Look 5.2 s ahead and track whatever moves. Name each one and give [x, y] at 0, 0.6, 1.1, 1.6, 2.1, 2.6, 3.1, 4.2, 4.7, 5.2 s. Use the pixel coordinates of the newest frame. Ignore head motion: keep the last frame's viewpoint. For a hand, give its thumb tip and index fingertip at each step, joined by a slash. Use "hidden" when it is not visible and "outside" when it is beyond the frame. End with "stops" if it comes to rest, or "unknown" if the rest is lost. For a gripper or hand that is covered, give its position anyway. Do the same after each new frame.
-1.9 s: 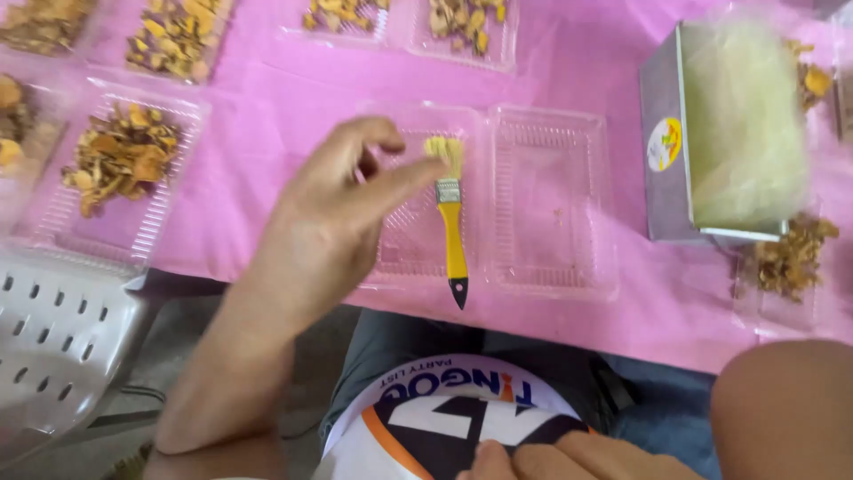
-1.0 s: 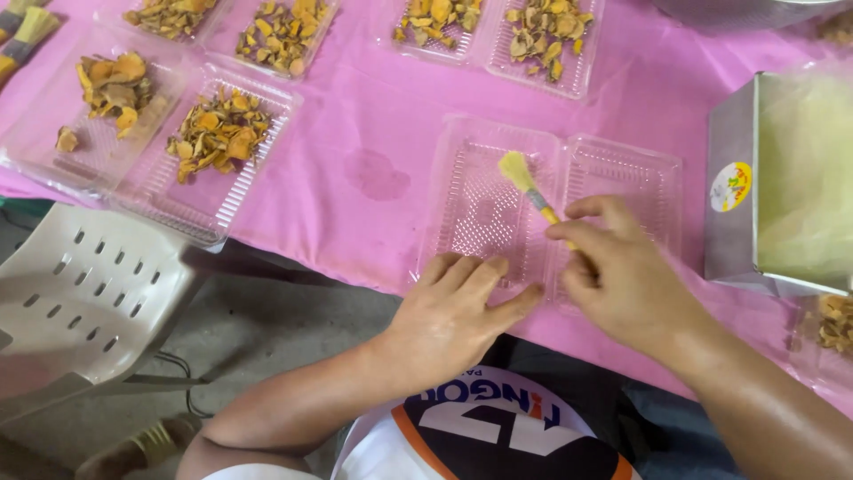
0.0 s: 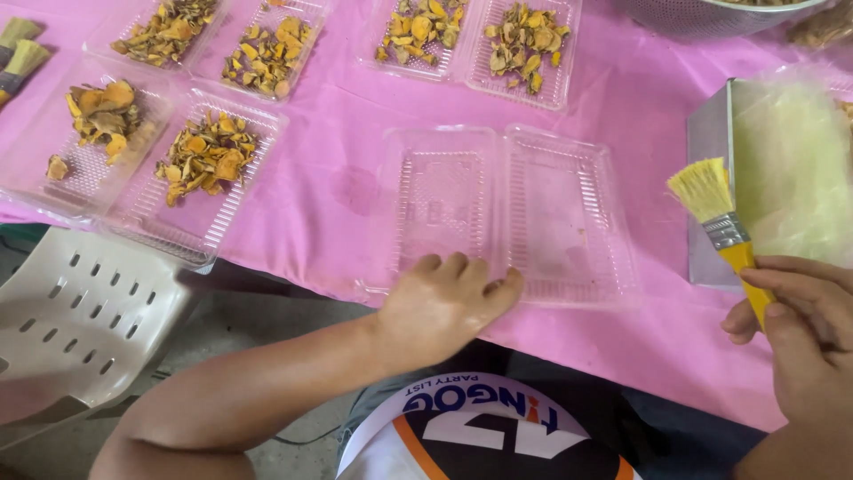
yellow-handled paintbrush: [737, 253] [713, 268] [663, 285] [686, 288] [701, 315] [728, 328] [731, 322] [740, 296] [755, 273] [684, 255]
empty clear plastic clamshell container: [504, 216] [473, 8] hidden hidden hidden hidden hidden hidden hidden hidden
clear clamshell container of dried turmeric slices: [472, 36] [472, 36] [472, 36] [472, 36] [476, 31] [523, 171] [555, 243] stops
left hand: [489, 276]/[505, 274] [417, 45]/[456, 40] unknown
right hand: [778, 305]/[749, 279] [747, 317]/[729, 292] [690, 335]/[668, 315] [718, 342]/[691, 323] [732, 372]/[704, 352] [757, 383]/[733, 363] [765, 375]/[741, 356] [763, 365]/[761, 329] [788, 316]/[789, 282] [730, 264]/[709, 245]

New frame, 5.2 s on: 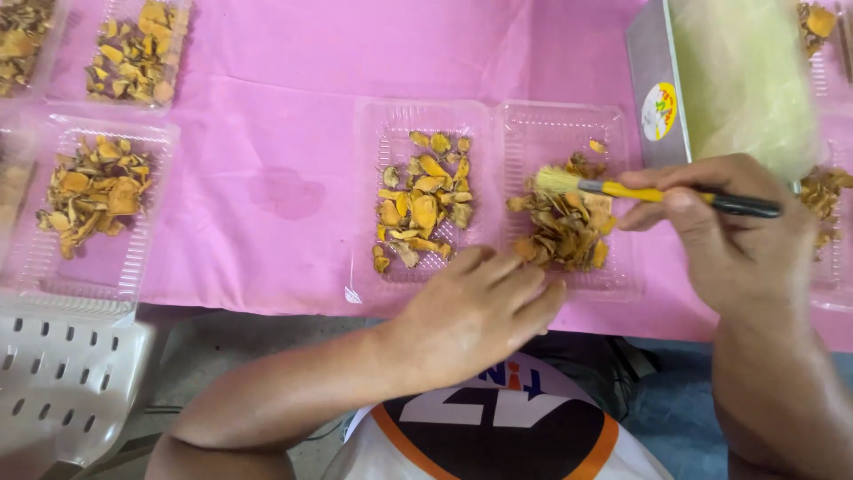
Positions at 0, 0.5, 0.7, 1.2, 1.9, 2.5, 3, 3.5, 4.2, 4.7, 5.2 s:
yellow-handled paintbrush: [626, 192] [666, 206] [654, 183] [595, 232] [624, 203] [732, 225] [615, 271] [758, 259] [758, 264] [731, 272] [712, 283]
round tan dried turmeric slice: hidden hidden hidden hidden hidden hidden hidden hidden [584, 217] [576, 239] [595, 209]
left hand: [532, 293]/[557, 282] [532, 295]/[537, 302] [533, 298]/[538, 303] [534, 302]/[540, 307] [531, 301]/[536, 310] [552, 264]/[580, 265] [476, 175]/[476, 193] [537, 249]/[563, 259] [572, 218]/[600, 185] [550, 254]/[581, 234] [582, 215]/[602, 151]
right hand: [673, 193]/[652, 175] [709, 199]/[684, 188] [682, 184]/[667, 175] [621, 241]/[604, 214] [651, 209]/[631, 198] [841, 246]/[813, 225] [631, 310]/[621, 296] outside/[834, 286] outside/[804, 280] outside/[817, 300] [823, 333]/[794, 318]

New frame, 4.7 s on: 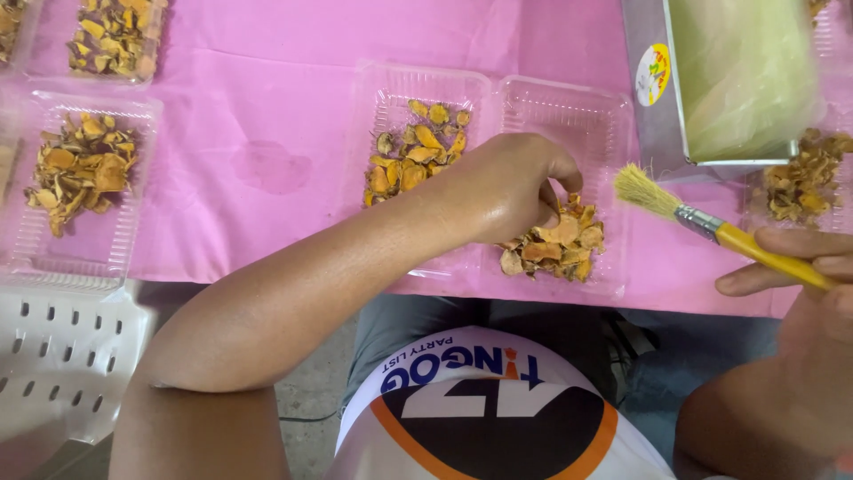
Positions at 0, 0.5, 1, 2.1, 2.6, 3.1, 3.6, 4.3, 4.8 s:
yellow-handled paintbrush: [732, 236] [709, 242] [773, 199] hidden hidden hidden [675, 269] [698, 254] [757, 270]
round tan dried turmeric slice: [570, 204] [589, 171] [601, 197] hidden [551, 122] stops
long orange dried turmeric slice: hidden hidden hidden hidden hidden [584, 223] [580, 198] [580, 172] [531, 128]
left hand: [544, 221]/[576, 200] [576, 178]/[598, 111] [565, 191]/[642, 100] [546, 183]/[541, 180] [564, 203]/[562, 220] [542, 208]/[566, 229] [562, 189]/[564, 198] [565, 166]/[576, 170] [496, 108]/[511, 115]
right hand: outside/[819, 262] [821, 286]/[792, 276] outside/[785, 260] unknown

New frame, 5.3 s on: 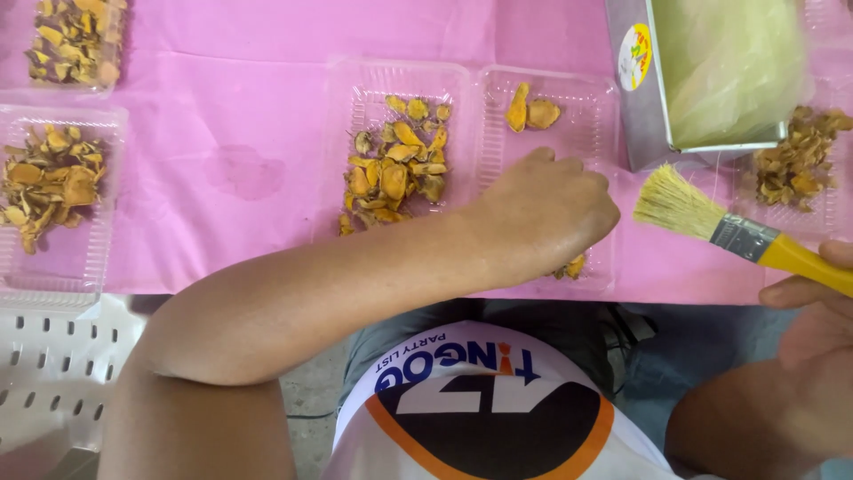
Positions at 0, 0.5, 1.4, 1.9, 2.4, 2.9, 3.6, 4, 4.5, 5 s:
yellow-handled paintbrush: [781, 253] [674, 253] [727, 245] [774, 229] [769, 235] [765, 242] [745, 255] [737, 244] [718, 242] [768, 224]
small tan dried turmeric slice: hidden [580, 174] [552, 164] [534, 93] [527, 106] [521, 118] stops
small orange dried turmeric slice: hidden hidden hidden hidden hidden hidden [585, 197] [594, 156] [590, 158] [567, 96]
left hand: [550, 219]/[567, 236] [569, 186]/[576, 199] [549, 168]/[556, 170] [522, 93]/[504, 103] [519, 157]/[514, 182] [523, 186]/[532, 217] [558, 192]/[575, 202] [582, 176]/[589, 164] [584, 172]/[589, 156] [551, 102]/[563, 101]
right hand: outside/[818, 261] [756, 325]/[715, 284] outside/[792, 287] outside/[825, 226] unknown

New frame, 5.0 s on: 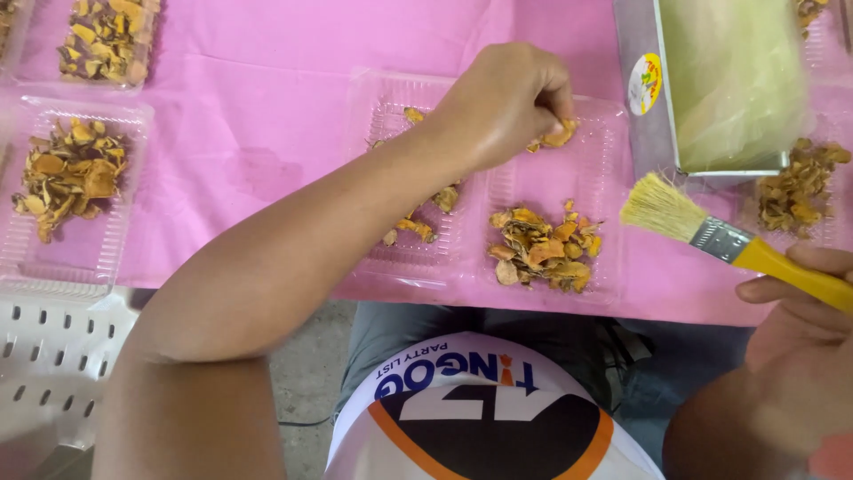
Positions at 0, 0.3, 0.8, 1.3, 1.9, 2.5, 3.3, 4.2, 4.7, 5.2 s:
yellow-handled paintbrush: [756, 256] [764, 265] [760, 270] [759, 272] [717, 257] [749, 272] [748, 284] [681, 298] [701, 258] [816, 274]
small orange dried turmeric slice: [566, 125] [558, 125] [543, 125] [543, 125] hidden hidden hidden hidden hidden hidden
orange dried turmeric slice: hidden hidden hidden [587, 248] [604, 189] [554, 122] [535, 124] hidden hidden hidden
large orange dried turmeric slice: hidden hidden hidden hidden hidden hidden hidden [599, 205] [611, 211] [566, 119]
left hand: [552, 131]/[563, 130] [521, 121]/[534, 134] [523, 242]/[547, 263] [549, 227]/[562, 250] [593, 208]/[601, 202] [528, 114]/[529, 119] [523, 268]/[535, 286] [568, 204]/[604, 149] [576, 205]/[620, 127] [536, 117]/[545, 121]
right hand: outside/[797, 259] outside/[786, 290] outside/[813, 269] outside/[799, 277] [835, 297]/[792, 269] outside/[781, 289] outside/[773, 302] [764, 343]/[734, 314] [829, 265]/[785, 268] outside/[806, 324]

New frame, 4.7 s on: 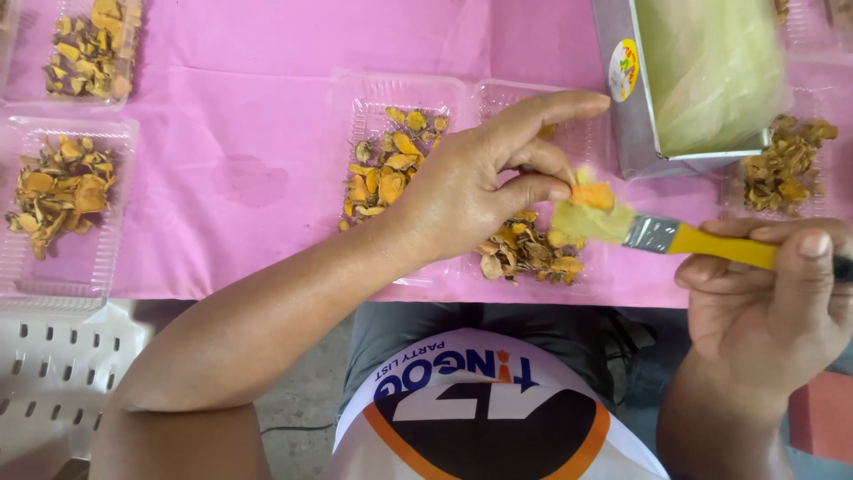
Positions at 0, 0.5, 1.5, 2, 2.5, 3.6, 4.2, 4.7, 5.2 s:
yellow-handled paintbrush: [690, 240] [813, 251] [793, 258] [644, 289] [654, 270] [722, 261] [636, 294] [690, 270] [737, 267]
large orange dried turmeric slice: [590, 195] [545, 107] [523, 107] [523, 107] [523, 107] [523, 107] [523, 107] [523, 107] hidden
brown-edged dried turmeric slice: hidden hidden hidden [562, 189] [562, 196] [497, 113] [497, 113] hidden hidden
narrow yellow dried turmeric slice: hidden hidden hidden hidden hidden hidden [559, 190] [559, 170] hidden
left hand: [560, 192]/[596, 110] [518, 107]/[527, 110] [478, 221]/[492, 234] [553, 198]/[554, 203] [550, 202]/[558, 205] [497, 211]/[507, 238] [552, 185]/[538, 218] [553, 163]/[551, 179] [503, 118]/[513, 126]
right hand: [818, 239]/[775, 245] outside/[805, 303] outside/[789, 297] [738, 341]/[724, 321] [760, 245]/[726, 260] [838, 289]/[781, 260] [738, 318]/[702, 312] [820, 273]/[772, 271] outside/[785, 267]

